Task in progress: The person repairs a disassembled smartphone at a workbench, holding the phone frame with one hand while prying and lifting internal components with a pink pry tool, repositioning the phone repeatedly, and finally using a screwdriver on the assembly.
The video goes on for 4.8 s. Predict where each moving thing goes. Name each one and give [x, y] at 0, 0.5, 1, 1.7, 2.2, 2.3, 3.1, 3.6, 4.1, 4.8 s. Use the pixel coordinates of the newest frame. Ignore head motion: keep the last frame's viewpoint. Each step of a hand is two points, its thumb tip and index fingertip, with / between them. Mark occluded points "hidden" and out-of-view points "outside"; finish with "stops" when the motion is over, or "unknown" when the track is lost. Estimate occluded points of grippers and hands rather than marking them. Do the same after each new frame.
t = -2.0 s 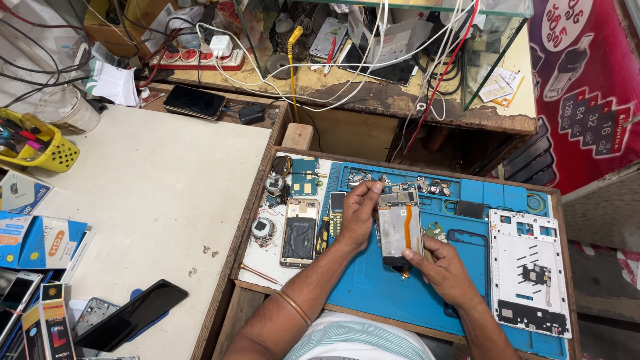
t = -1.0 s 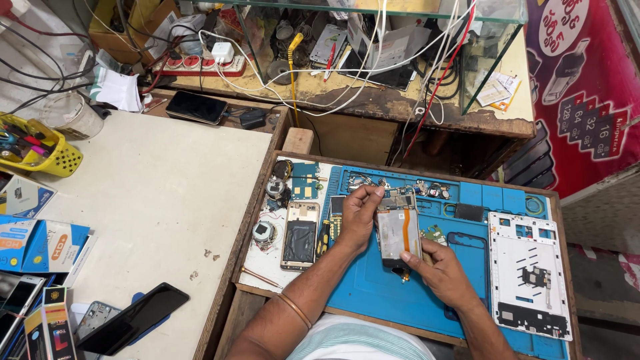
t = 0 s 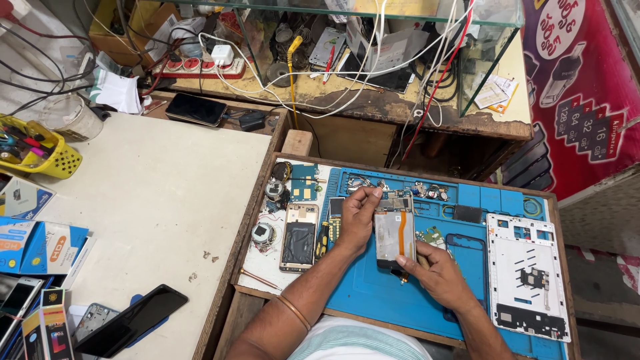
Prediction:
disassembled smartphone with orange flex cable: [395, 231] [392, 232] [399, 225] [391, 243] [393, 248] [393, 248] [393, 248] [385, 225] stops
left hand: [379, 192]/[384, 201] [378, 192]/[383, 201] [380, 193]/[391, 203] [383, 211]/[416, 230] [389, 221]/[418, 235] [390, 221]/[418, 234] [390, 223]/[418, 235] [366, 197]/[404, 205] [365, 197]/[403, 204] [359, 198]/[401, 205]
right hand: [400, 260]/[392, 251] [398, 263]/[391, 256] [409, 254]/[400, 254] [425, 240]/[414, 229] [427, 239]/[419, 237] [427, 239]/[420, 239] [433, 237]/[432, 248] [433, 237]/[428, 245] [432, 238]/[426, 246] [431, 237]/[425, 241]

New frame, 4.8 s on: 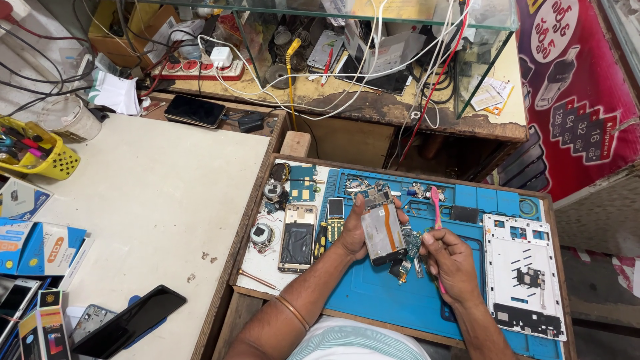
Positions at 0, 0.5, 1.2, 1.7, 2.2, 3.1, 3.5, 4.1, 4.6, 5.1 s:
pink toothbrush-like tool: [438, 224] [434, 223] [423, 226] [418, 224] [414, 226] [406, 233] [412, 224] [417, 222] [410, 237] [415, 228]
left hand: [357, 198]/[399, 206] [341, 189]/[387, 191] [344, 185]/[393, 189] [359, 191]/[401, 198] [369, 200]/[405, 200] [366, 197]/[406, 204] [350, 189]/[396, 205] [334, 183]/[383, 185] [357, 190]/[395, 202] [366, 187]/[379, 193]
right hand: [428, 237]/[422, 241] [429, 235]/[433, 210] [422, 243]/[423, 223] [420, 243]/[424, 226] [415, 247]/[417, 230] [410, 251]/[412, 233] [415, 245]/[418, 226] [415, 245]/[410, 234] [407, 248]/[402, 260] [414, 243]/[404, 253]

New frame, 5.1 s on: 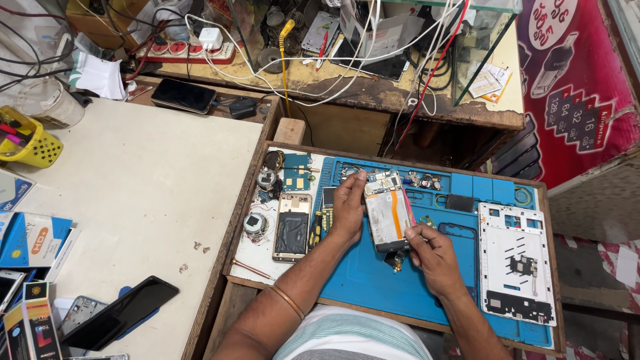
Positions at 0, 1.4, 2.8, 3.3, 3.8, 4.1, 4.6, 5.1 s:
left hand: [362, 175]/[375, 181] [363, 176]/[375, 178] [382, 186]/[391, 189] [379, 184]/[388, 187] [385, 190]/[393, 191] [384, 187]/[387, 196] [386, 210]/[403, 190] [367, 212]/[397, 183]
right hand: [409, 232]/[400, 242] [399, 241]/[394, 247] [405, 236]/[400, 243] [404, 236]/[399, 243] [403, 237]/[404, 252] [403, 237]/[402, 251] [407, 236]/[402, 244] [411, 234]/[404, 233]

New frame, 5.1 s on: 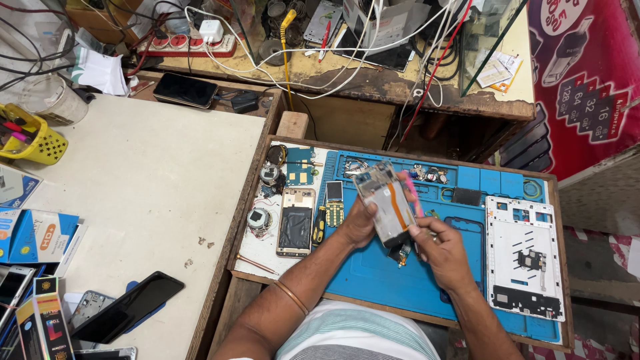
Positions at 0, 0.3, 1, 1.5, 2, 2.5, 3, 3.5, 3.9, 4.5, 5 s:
disassembled smartphone with orange flex cable: [386, 206] [373, 194] [372, 195] [368, 195] [367, 190] [380, 203] [387, 216] [389, 216] [383, 205] [380, 202] [390, 201]
pink toothbrush-like tool: [419, 210] [434, 201] hidden hidden [406, 212] [420, 206] [409, 211] [410, 209] [423, 203] [404, 217] [412, 209]
left hand: [371, 207]/[402, 177] [341, 176]/[384, 165] [340, 178]/[384, 168] [332, 177]/[382, 169] [326, 166]/[381, 160] [355, 169]/[397, 167] [375, 175]/[408, 170] [376, 178]/[408, 172] [360, 171]/[394, 161] [358, 170]/[380, 175] [366, 172]/[380, 176]
right hand: [416, 228]/[410, 227] [438, 233]/[424, 223] [409, 341]/[341, 349] outside [400, 231]/[408, 204] [418, 221]/[425, 200] [411, 222]/[414, 203] [410, 223]/[413, 203] [422, 220]/[426, 198] [393, 234]/[395, 235] [411, 227]/[400, 236]

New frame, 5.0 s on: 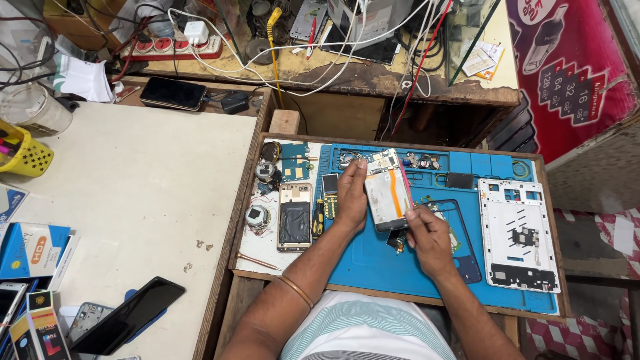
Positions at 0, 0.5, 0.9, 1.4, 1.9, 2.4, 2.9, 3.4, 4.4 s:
left hand: [362, 163]/[376, 166] [370, 166]/[373, 149] [380, 171]/[372, 145] [379, 173]/[372, 147] [379, 173]/[370, 147] [382, 179]/[369, 146] [379, 179]/[370, 147] [380, 180]/[371, 149] [385, 181]/[368, 153]
right hand: [409, 214]/[399, 224] [401, 220]/[403, 231] [404, 219]/[399, 230] [405, 218]/[402, 232] [405, 215]/[404, 229] [406, 218]/[403, 232] [408, 219]/[401, 233] stops

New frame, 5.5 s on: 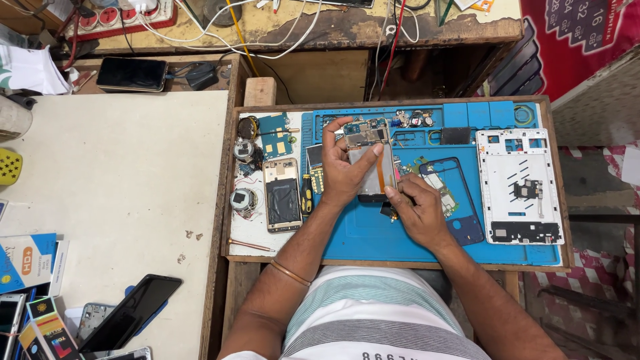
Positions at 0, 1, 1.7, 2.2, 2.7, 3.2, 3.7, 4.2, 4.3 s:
left hand: [378, 147]/[353, 120] [368, 138]/[357, 113] [344, 127]/[358, 115] stops

